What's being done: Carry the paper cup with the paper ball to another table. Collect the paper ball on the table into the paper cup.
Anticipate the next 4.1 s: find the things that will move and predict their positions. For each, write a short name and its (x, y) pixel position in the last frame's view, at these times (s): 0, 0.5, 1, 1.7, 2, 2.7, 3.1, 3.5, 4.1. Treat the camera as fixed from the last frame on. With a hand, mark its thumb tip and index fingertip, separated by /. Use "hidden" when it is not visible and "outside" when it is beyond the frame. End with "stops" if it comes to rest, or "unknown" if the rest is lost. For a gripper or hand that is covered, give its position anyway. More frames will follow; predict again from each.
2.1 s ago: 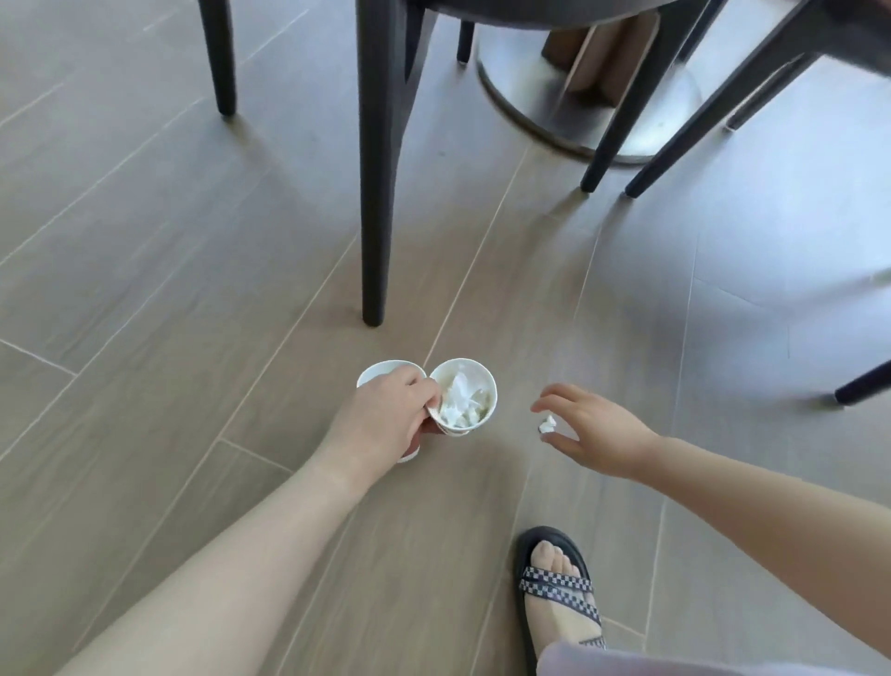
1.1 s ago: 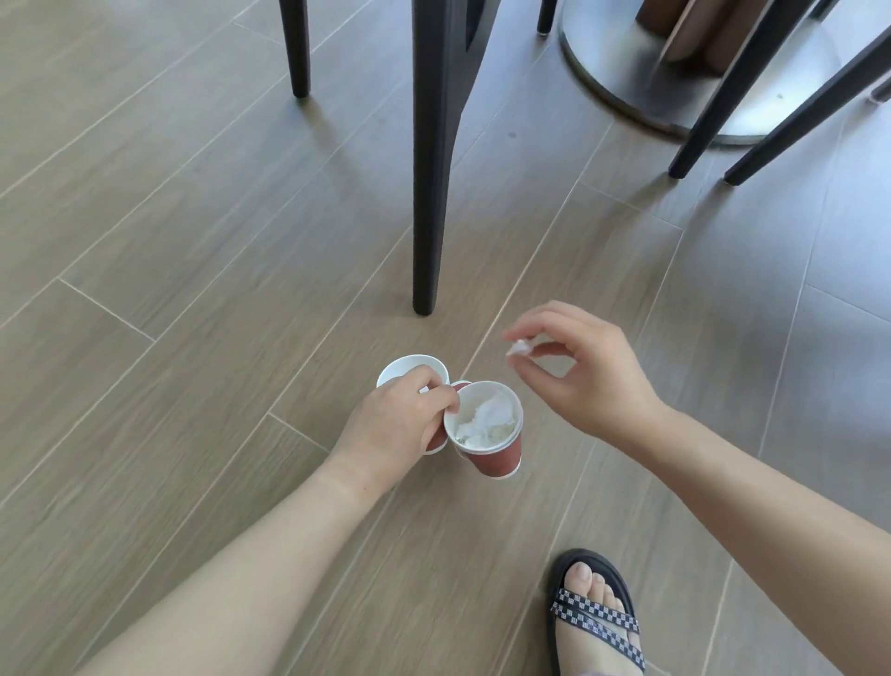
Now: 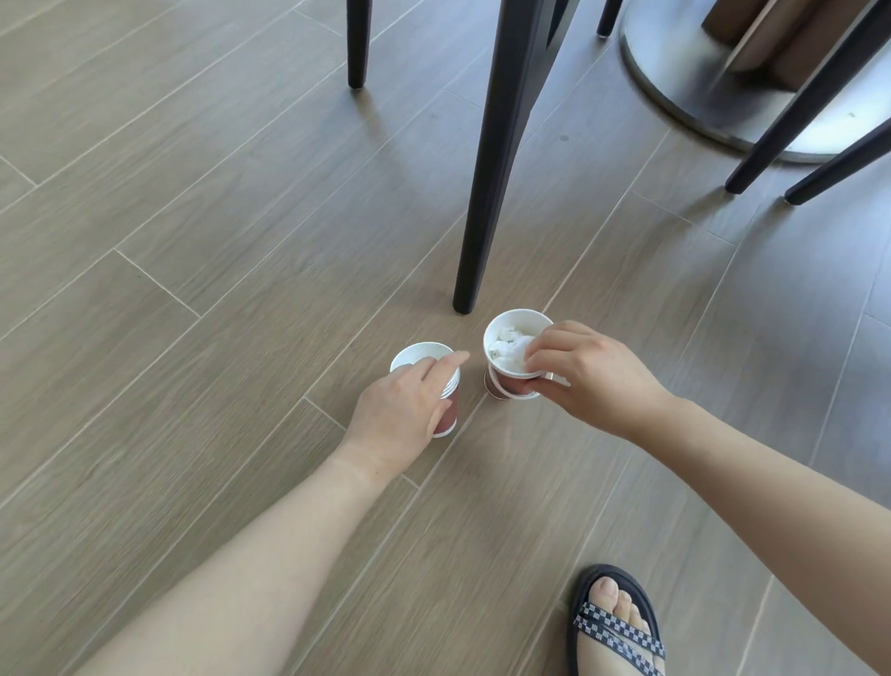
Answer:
stack of red paper cups: (518, 350) (507, 358) (502, 377) hidden hidden hidden hidden hidden hidden
left hand: (447, 396)/(463, 345) (431, 405)/(451, 384) (429, 398)/(447, 373) unknown
right hand: (531, 380)/(533, 376) (523, 393)/(513, 384) (528, 398)/(510, 388) unknown

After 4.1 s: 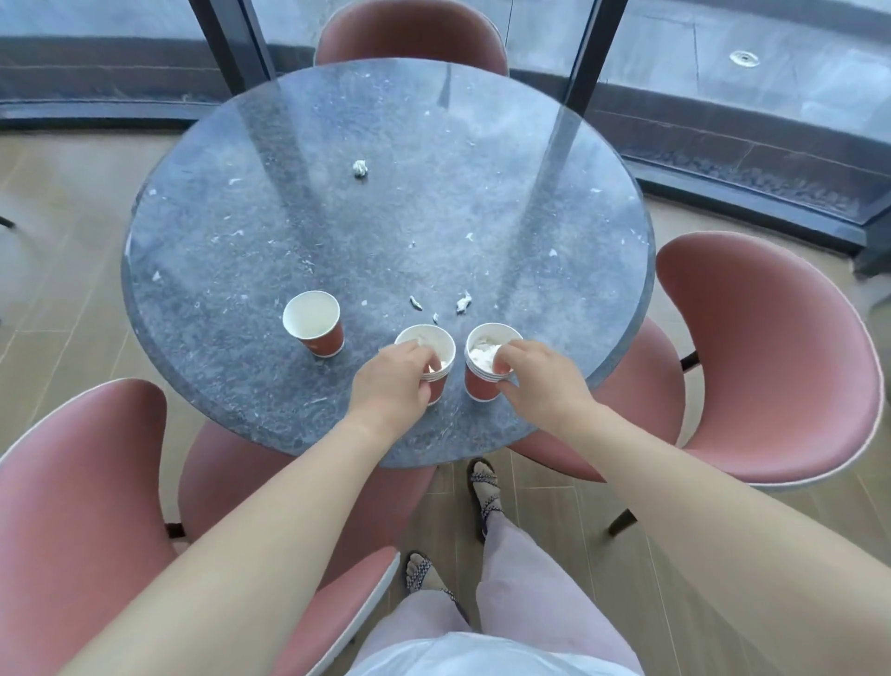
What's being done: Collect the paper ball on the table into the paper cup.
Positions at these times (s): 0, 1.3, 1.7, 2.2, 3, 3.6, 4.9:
stack of red paper cups: (426, 361) (440, 317) (440, 317) (440, 317) (440, 317) (440, 317) (282, 270)
stack of red paper cups: (490, 360) (494, 319) (494, 319) (494, 319) (494, 319) (494, 319) (389, 279)
thin white paper scrap: (415, 302) (415, 302) (415, 302) (402, 296) (419, 270) (451, 327) hidden
crumpled white paper scrap: (464, 301) (464, 301) (464, 301) (434, 306) (441, 278) (505, 311) hidden
left hand: (421, 377)/(433, 366) (411, 285)/(412, 278) (426, 307)/(427, 291) (406, 296)/(409, 292) (422, 272)/(428, 265) (462, 328)/(462, 322) (281, 285)/(280, 261)
right hand: (502, 375)/(501, 369) (475, 258)/(469, 253) (468, 295)/(458, 288) (438, 296)/(436, 297) (449, 275)/(444, 272) (498, 316)/(490, 310) (403, 283)/(389, 279)

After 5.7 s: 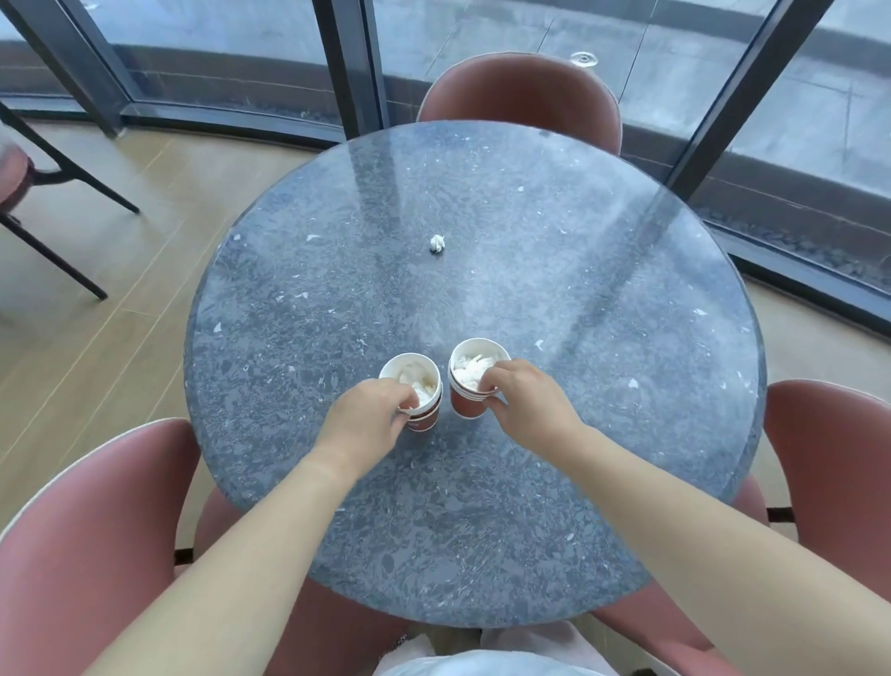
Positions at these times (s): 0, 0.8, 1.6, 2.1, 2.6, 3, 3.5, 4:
stack of red paper cups: (414, 386) (440, 336) (440, 336) (440, 336) (440, 336) (440, 336) (441, 334) (445, 327)
stack of red paper cups: (476, 376) (491, 325) stops
crumpled white paper ball: (437, 244) (437, 244) (437, 244) (445, 267) (484, 280) (506, 323) hidden hidden
left hand: (404, 412)/(410, 404) (421, 303)/(416, 302) (414, 293)/(411, 271) (414, 296)/(412, 270) (424, 284)/(431, 282) (441, 322)/(446, 321) (449, 354)/(449, 341) (449, 335)/(446, 324)
right hand: (489, 397)/(486, 392) (485, 305)/(487, 305) (447, 245)/(440, 238) (445, 267)/(443, 264) (485, 280)/(485, 275) (497, 331)/(490, 314) (493, 349)/(486, 332) (508, 331)/(503, 325)

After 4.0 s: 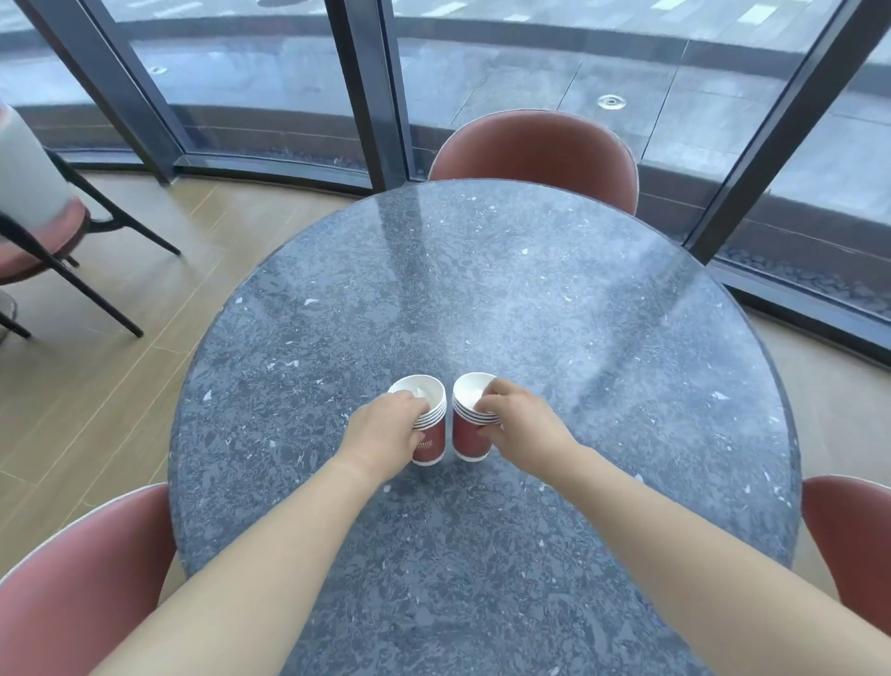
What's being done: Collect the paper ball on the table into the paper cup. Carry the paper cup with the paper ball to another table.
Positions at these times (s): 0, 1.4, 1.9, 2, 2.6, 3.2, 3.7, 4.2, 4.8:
stack of red paper cups: (422, 417) outside hidden hidden hidden hidden hidden hidden hidden
stack of red paper cups: (475, 415) outside hidden hidden hidden hidden hidden hidden hidden
left hand: (423, 428)/(421, 414) outside unknown
right hand: (487, 426)/(483, 418) outside unknown

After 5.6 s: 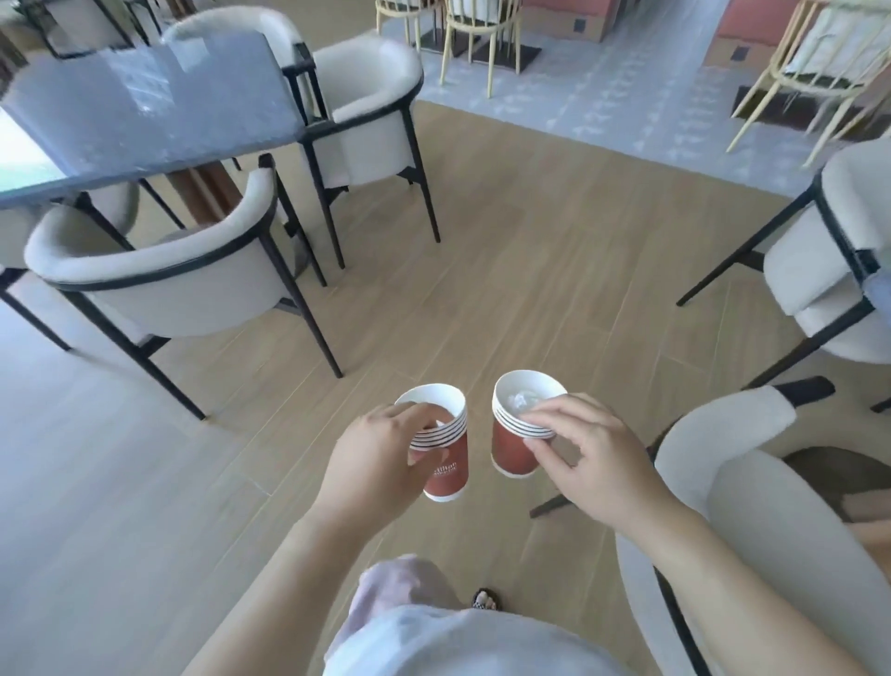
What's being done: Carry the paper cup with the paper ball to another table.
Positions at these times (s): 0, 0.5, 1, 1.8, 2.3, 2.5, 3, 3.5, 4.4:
stack of red paper cups: (437, 439) (396, 200) (438, 90) (462, 2) outside outside outside outside outside
stack of red paper cups: (523, 422) (442, 195) (472, 97) outside outside outside outside outside outside
left hand: (434, 455)/(444, 423) (394, 209)/(400, 188) (436, 98)/(442, 84) (461, 7)/outside outside outside outside outside outside
right hand: (532, 439)/(523, 418) (450, 202)/(443, 188) (477, 105)/(474, 94) (485, 2)/outside outside outside outside outside outside

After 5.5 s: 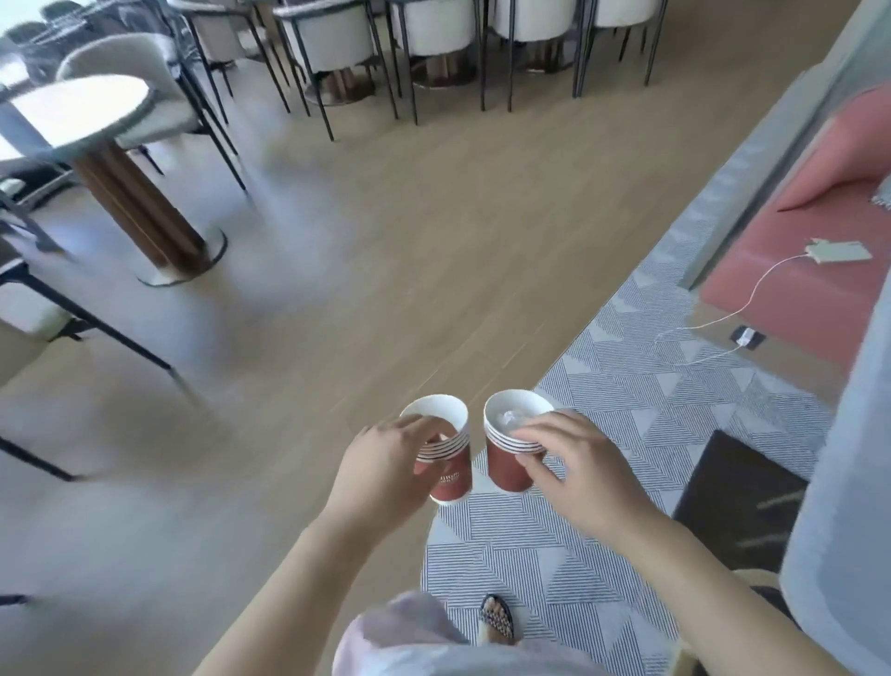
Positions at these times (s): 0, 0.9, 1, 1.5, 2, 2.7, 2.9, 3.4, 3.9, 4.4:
stack of red paper cups: (441, 446) (426, 133) (448, 111) (505, 40) outside outside outside outside outside outside
stack of red paper cups: (517, 439) (464, 132) (478, 110) (530, 39) outside outside outside outside outside outside
left hand: (444, 464)/(451, 437) (423, 138)/(431, 128) (443, 116)/(451, 107) (502, 43)/(509, 36) outside outside outside outside outside outside
right hand: (523, 461)/(511, 433) (467, 135)/(465, 125) (482, 114)/(480, 103) (533, 42)/(532, 33) outside outside outside outside outside outside

